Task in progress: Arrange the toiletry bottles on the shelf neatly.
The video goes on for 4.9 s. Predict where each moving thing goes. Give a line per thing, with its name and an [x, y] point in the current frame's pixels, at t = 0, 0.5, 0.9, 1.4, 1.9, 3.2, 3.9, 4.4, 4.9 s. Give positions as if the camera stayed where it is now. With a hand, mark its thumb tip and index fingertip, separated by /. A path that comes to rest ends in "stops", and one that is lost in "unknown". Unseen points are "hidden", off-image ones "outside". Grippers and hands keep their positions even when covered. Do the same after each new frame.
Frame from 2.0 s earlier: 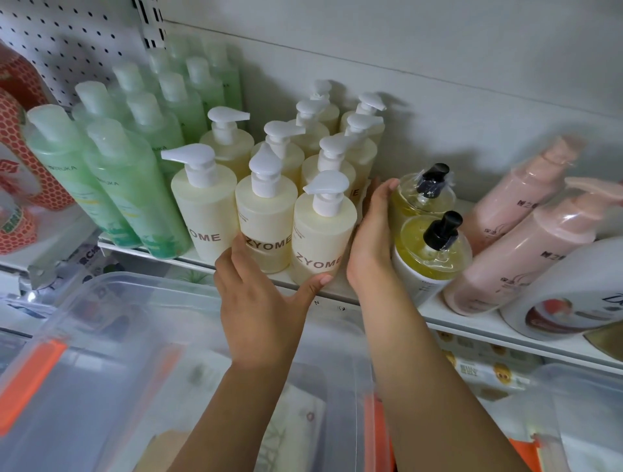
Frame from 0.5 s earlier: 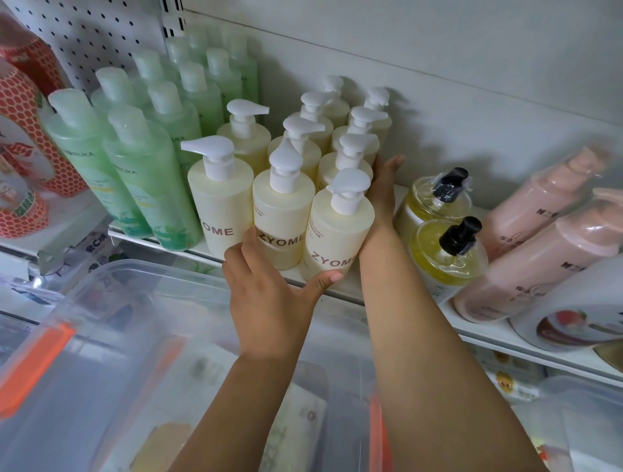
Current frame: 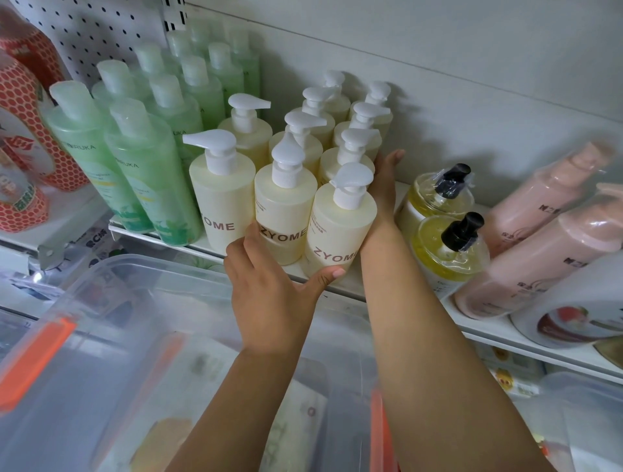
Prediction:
yellow bottle with black pump: [447, 258] [447, 258] [447, 258] [445, 274] [425, 266] [441, 281] [563, 336] stops
pink pump bottle: [538, 263] [538, 263] [538, 263] [538, 263] [538, 263] [538, 263] [538, 263] [525, 263] [527, 260]
left hand: [344, 265]/[257, 224] [334, 266]/[256, 223] [322, 275]/[266, 246] [340, 307]/[317, 283] [331, 298]/[321, 288] [396, 305]/[384, 250] [429, 356]/[387, 329] [444, 360]/[395, 330] [488, 323]/[435, 305]

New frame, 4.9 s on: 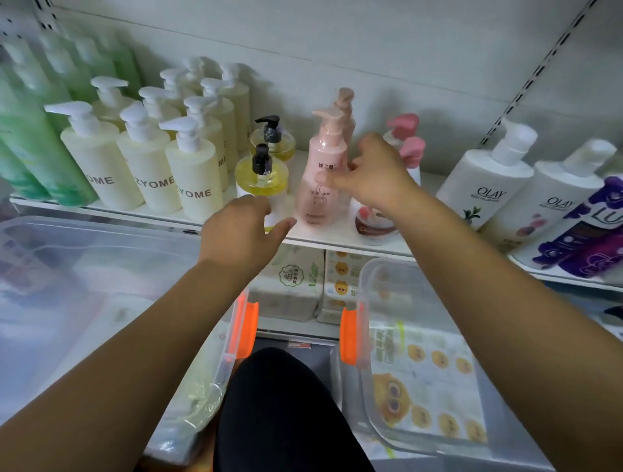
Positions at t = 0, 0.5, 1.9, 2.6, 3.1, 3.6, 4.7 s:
pink pump bottle: [322, 175] [322, 181] [276, 224] [324, 185] [329, 179] [328, 180] [331, 171]
pink pump bottle: [344, 117] [344, 117] [324, 156] [333, 124] stops
white Dove bottle with pink pump: [385, 209] [385, 209] [385, 209] [385, 209] [387, 195] [385, 196] [395, 199]
white Dove bottle with pink pump: [397, 138] [397, 138] [397, 138] [397, 138] [397, 138] [397, 138] [382, 149]
left hand: [291, 216]/[265, 214] [340, 169]/[329, 143] [252, 209]/[247, 188] [332, 167]/[326, 140] [338, 165]/[334, 144] [337, 164]/[332, 139] [387, 199]/[375, 181]
right hand: [318, 175]/[346, 156] [361, 119]/[365, 92] [326, 135]/[338, 120] [402, 161]/[429, 119] [367, 199]/[405, 184] [358, 196]/[403, 189] [407, 131]/[399, 120]

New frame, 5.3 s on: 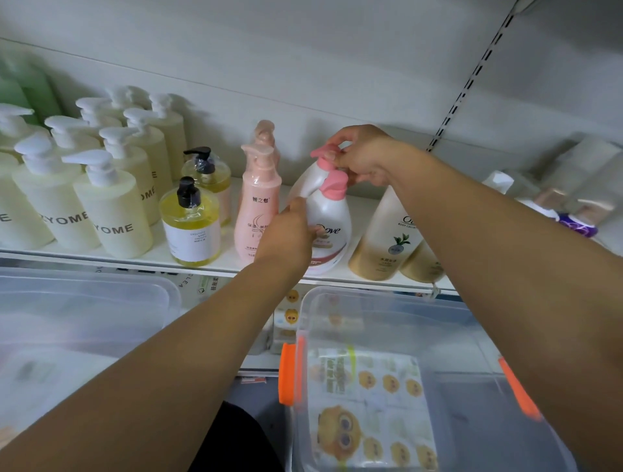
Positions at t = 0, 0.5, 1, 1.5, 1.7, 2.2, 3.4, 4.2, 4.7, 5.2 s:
white Dove bottle with pink pump: [311, 180] [323, 172] stops
Olay bottle with green leaf picture: [389, 236] [389, 236] [389, 236] [398, 229] [397, 230] [412, 236] [471, 262] stops
Olay bottle with pink flower picture: [425, 263] [425, 263] [425, 263] [425, 263] [425, 263] [425, 263] [437, 236] [458, 244] [455, 240] [455, 240]
white and purple Lux bottle: [540, 207] [540, 207] [540, 207] [540, 207] [540, 207] [540, 207] [540, 207] [540, 207] [547, 250] [528, 247]
left hand: [314, 226]/[304, 208] [328, 231]/[315, 217] [405, 232]/[378, 191] [416, 217]/[403, 183] [415, 217]/[405, 186] [412, 218]/[391, 190] [487, 220]/[501, 169] [526, 216]/[527, 159] [546, 219]/[549, 173] [532, 220]/[546, 187]
right hand: [327, 158]/[326, 153] [421, 115]/[423, 108] [395, 282]/[403, 270] [381, 276]/[396, 263] [379, 278]/[395, 262] [401, 285]/[407, 272] [437, 283]/[452, 269] [466, 289]/[479, 283] [466, 286]/[488, 277] [465, 270]/[487, 276]

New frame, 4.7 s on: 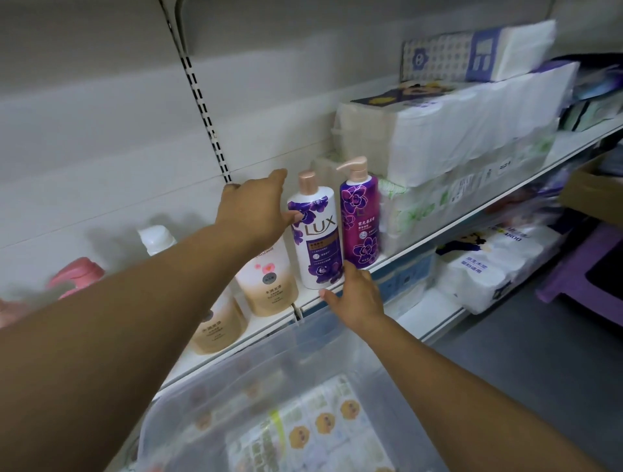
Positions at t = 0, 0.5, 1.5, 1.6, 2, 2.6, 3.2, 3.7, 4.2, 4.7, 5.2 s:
left hand: [303, 208]/[283, 168] [307, 211]/[300, 176] [297, 213]/[296, 179] [294, 211]/[295, 166] [284, 253]/[272, 230] [199, 347]/[168, 333] [145, 390]/[135, 380] outside outside outside outside
right hand: [320, 289]/[339, 266] [308, 277]/[338, 266] [312, 276]/[342, 264] [315, 277]/[342, 265] [318, 276]/[334, 270] [236, 321]/[278, 297] [215, 350]/[233, 330] outside/[45, 446] outside outside outside

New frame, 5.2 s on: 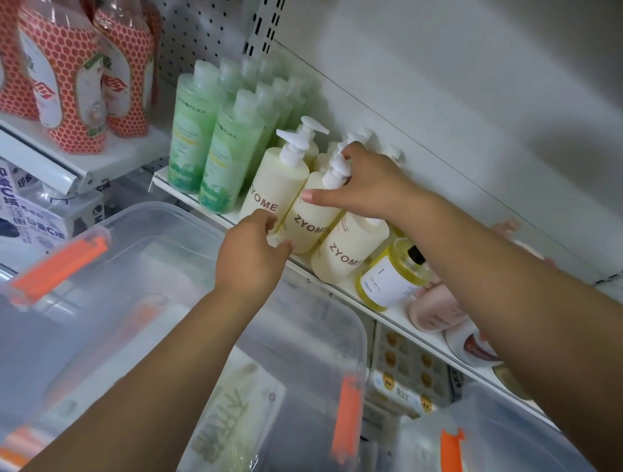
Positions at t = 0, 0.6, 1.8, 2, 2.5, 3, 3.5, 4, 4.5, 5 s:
left hand: [293, 238]/[273, 216] [310, 247]/[289, 225] [315, 239]/[274, 208] [314, 233]/[257, 192] [315, 236]/[254, 185] [314, 235]/[255, 185] [314, 234]/[252, 183] [271, 204]/[225, 179] [222, 188]/[177, 155] [228, 196]/[187, 161]
right hand: [303, 191]/[337, 148] [363, 206]/[413, 190] [377, 143]/[381, 146] [332, 153]/[341, 147] [334, 150]/[335, 151] [304, 124]/[305, 125] [302, 123]/[302, 125] [293, 90]/[298, 98] [229, 142]/[241, 104] [230, 145]/[240, 96]

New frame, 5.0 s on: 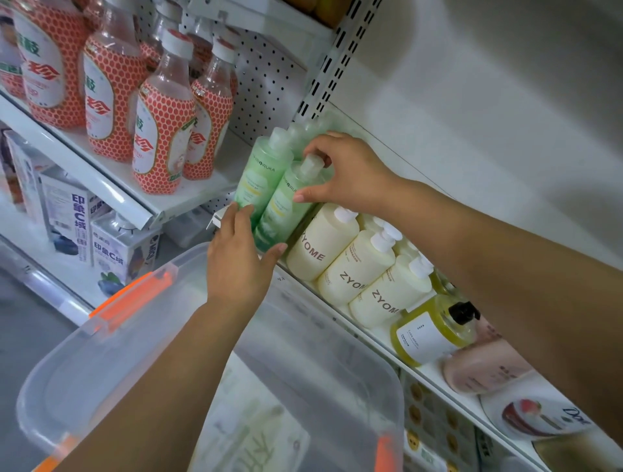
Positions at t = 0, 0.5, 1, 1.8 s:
left hand: [282, 243]/[250, 208] [353, 303]/[323, 258] [357, 296]/[334, 259] [369, 303]/[332, 261]
right hand: [294, 200]/[304, 157] [424, 210]/[427, 215] [413, 215]/[417, 216] [389, 188]/[393, 195]

